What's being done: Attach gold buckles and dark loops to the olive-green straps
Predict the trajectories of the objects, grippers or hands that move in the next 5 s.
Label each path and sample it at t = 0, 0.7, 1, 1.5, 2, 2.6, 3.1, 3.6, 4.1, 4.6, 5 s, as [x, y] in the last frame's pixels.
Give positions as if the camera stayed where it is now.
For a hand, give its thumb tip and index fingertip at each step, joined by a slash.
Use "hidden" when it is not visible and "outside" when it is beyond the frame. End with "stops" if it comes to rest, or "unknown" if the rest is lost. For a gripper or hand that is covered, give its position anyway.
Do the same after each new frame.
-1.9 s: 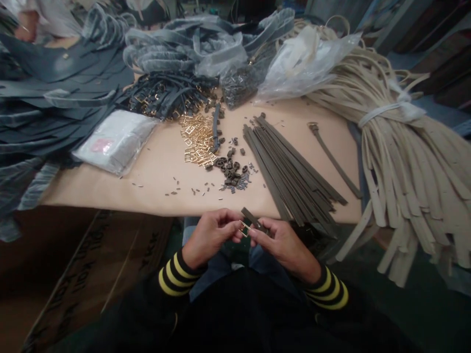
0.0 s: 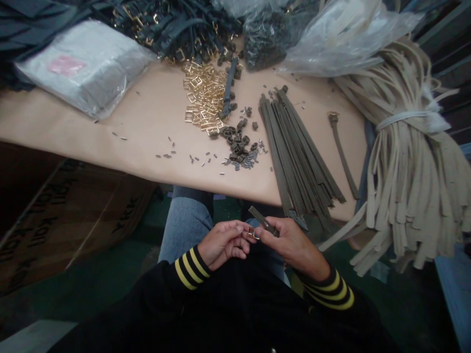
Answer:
olive-green strap: [261, 218] [261, 227] [258, 240] [257, 241] [244, 229] [245, 233] [241, 228] [240, 227] [239, 227] [243, 234] [243, 236]
gold buckle: [252, 232] [249, 230] [250, 232] [251, 235] [250, 234] [250, 239] [252, 238] [248, 238] [250, 238] [254, 242] [253, 242]
left hand: [249, 228]/[253, 232] [247, 227]/[239, 234] [248, 228]/[242, 234] [254, 232]/[249, 253] [251, 230]/[244, 235] [248, 228]/[244, 234] [245, 224]/[240, 229] [244, 223]/[239, 228] [251, 231]/[244, 231] [252, 239]/[250, 240] [251, 239]/[250, 241]
right hand: [257, 230]/[264, 241] [266, 231]/[265, 242] [263, 242]/[261, 250] [260, 241]/[257, 249] [252, 236]/[253, 239] [253, 235]/[253, 235] [258, 237]/[246, 234] [253, 241]/[246, 237] [253, 238]/[249, 236] [251, 244]/[251, 236] [253, 244]/[250, 237]

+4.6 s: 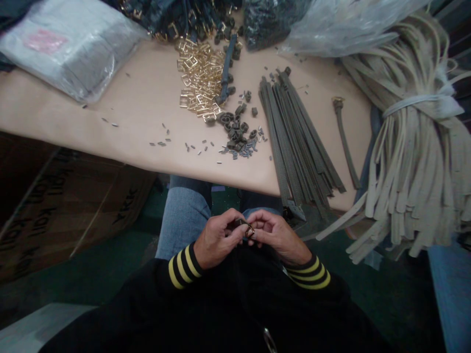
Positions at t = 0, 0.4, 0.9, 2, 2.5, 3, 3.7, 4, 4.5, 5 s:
olive-green strap: [238, 224] [239, 225] [240, 224] [243, 241] [253, 236] [252, 234] [254, 240] [255, 242] [251, 240] [237, 220]
gold buckle: [249, 231] [249, 231] [249, 231] [245, 241] [243, 239] [239, 234] [241, 240] [241, 242] [232, 236] [230, 219]
left hand: [248, 228]/[246, 229] [247, 228]/[246, 230] [247, 228]/[247, 230] [244, 239]/[241, 239] [245, 243]/[239, 239] [243, 235]/[235, 232] [248, 250]/[238, 236] [245, 245]/[236, 235] [245, 240]/[233, 231] [236, 216]/[233, 224]
right hand: [247, 233]/[247, 225] [249, 233]/[246, 226] [248, 231]/[246, 224] [243, 243]/[244, 237] [244, 239]/[242, 236] [245, 236]/[244, 235] [245, 245]/[248, 245] [247, 249]/[251, 248] [250, 242]/[251, 244] [244, 208]/[239, 205]

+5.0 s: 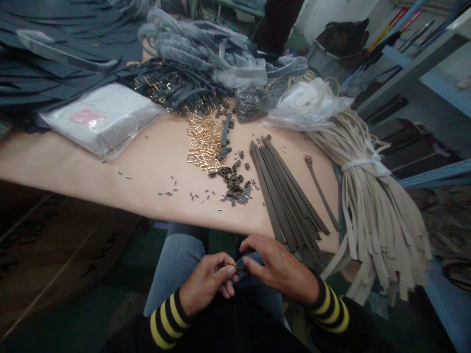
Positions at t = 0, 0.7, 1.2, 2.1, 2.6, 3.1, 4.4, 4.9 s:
olive-green strap: [241, 270] [253, 258] [254, 263] [245, 265] [245, 266] [245, 267] [247, 275] [244, 284]
gold buckle: [234, 269] [232, 261] [234, 266] [237, 270] [234, 271] [235, 272] [239, 276] [236, 284]
left hand: [240, 266]/[236, 275] [235, 259]/[230, 267] [237, 264]/[231, 274] [240, 268]/[237, 273] [239, 271]/[238, 279] [242, 273]/[240, 283] [244, 274]/[241, 282] [249, 294]/[249, 280]
right hand: [248, 257]/[243, 254] [249, 186]/[251, 185] [251, 189]/[250, 192] [252, 268]/[252, 277] [252, 269]/[251, 279] [250, 272]/[248, 270] [253, 277]/[251, 280] [249, 284]/[253, 288]

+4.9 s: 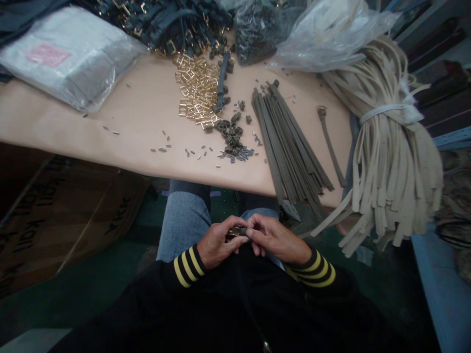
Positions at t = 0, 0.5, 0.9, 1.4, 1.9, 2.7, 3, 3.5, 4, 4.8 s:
olive-green strap: [241, 231] [241, 234] [240, 231] [241, 228] [251, 229] [243, 232] [241, 230] [257, 215] [333, 146] [331, 135]
gold buckle: [234, 231] [233, 235] [230, 231] [227, 226] hidden hidden hidden [245, 210] [332, 104] [342, 102]
left hand: [246, 239]/[247, 229] [241, 239]/[245, 235] [237, 235]/[243, 233] [238, 229]/[238, 227] [239, 229]/[241, 230] [237, 227]/[238, 230] [238, 225]/[241, 222] [251, 214]/[253, 200] [242, 157]/[242, 156] [231, 149]/[234, 155]
right hand: [246, 231]/[249, 234] [243, 234]/[246, 236] [246, 231]/[247, 234] [246, 229]/[248, 231] [248, 237]/[244, 224] [245, 232]/[248, 240] [242, 233]/[246, 244] [258, 217]/[256, 224] [329, 113]/[326, 114] [284, 170]/[288, 174]

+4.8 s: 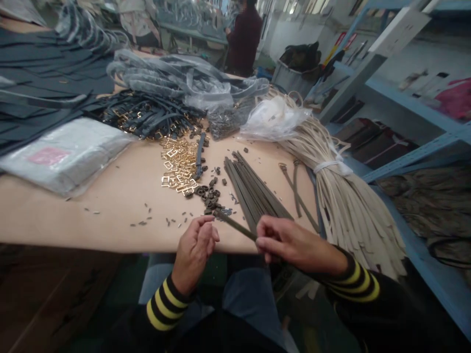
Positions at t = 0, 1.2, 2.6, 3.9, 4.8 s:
olive-green strap: [239, 227] [232, 293] [229, 287] [227, 270] [234, 283]
small dark loop: hidden hidden hidden [206, 214] [233, 283]
left hand: [210, 223]/[215, 224] [229, 301]/[233, 292] [225, 289]/[229, 295] [203, 218]/[204, 220] [231, 286]/[226, 287]
right hand: [258, 240]/[263, 243] [230, 301]/[232, 296] [228, 285]/[234, 298] [232, 277]/[235, 286] [242, 288]/[240, 296]

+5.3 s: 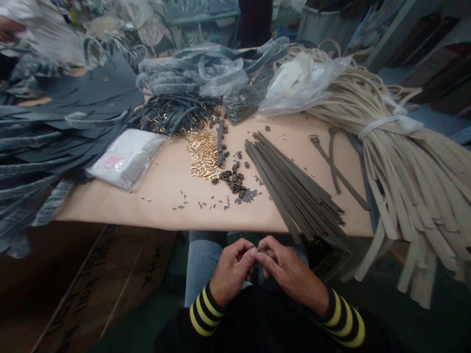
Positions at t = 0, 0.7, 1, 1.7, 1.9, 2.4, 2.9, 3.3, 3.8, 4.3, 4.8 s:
olive-green strap: [255, 253] [253, 233] [252, 233] [255, 239] [256, 237] [267, 229] [268, 234] [271, 235] [270, 236] [271, 238] [271, 252]
gold buckle: hidden hidden hidden hidden [204, 170] [256, 238] [261, 247] [265, 258] [263, 258] [265, 263] [260, 265]
small dark loop: hidden hidden hidden hidden hidden hidden hidden [281, 248] [281, 249] [283, 252] [283, 261]
small dark loop: hidden hidden hidden hidden hidden hidden [275, 242] [277, 243] [277, 244] [276, 246] [278, 257]
left hand: [258, 249]/[254, 259] [211, 176]/[216, 177] [213, 176]/[216, 179] [209, 177]/[209, 179] [209, 171]/[206, 176] [255, 237]/[249, 240] [261, 250]/[259, 251] [261, 272]/[274, 263] [261, 260]/[260, 252] [263, 255]/[259, 256] [261, 255]/[264, 272]
right hand: [255, 254]/[258, 258] [258, 236]/[261, 244] [258, 238]/[261, 246] [262, 245]/[264, 251] [264, 242]/[265, 249] [267, 242]/[263, 242] [267, 248]/[266, 251] [265, 250]/[264, 252] [264, 252]/[263, 254] [264, 253]/[264, 257] [264, 262]/[261, 266]

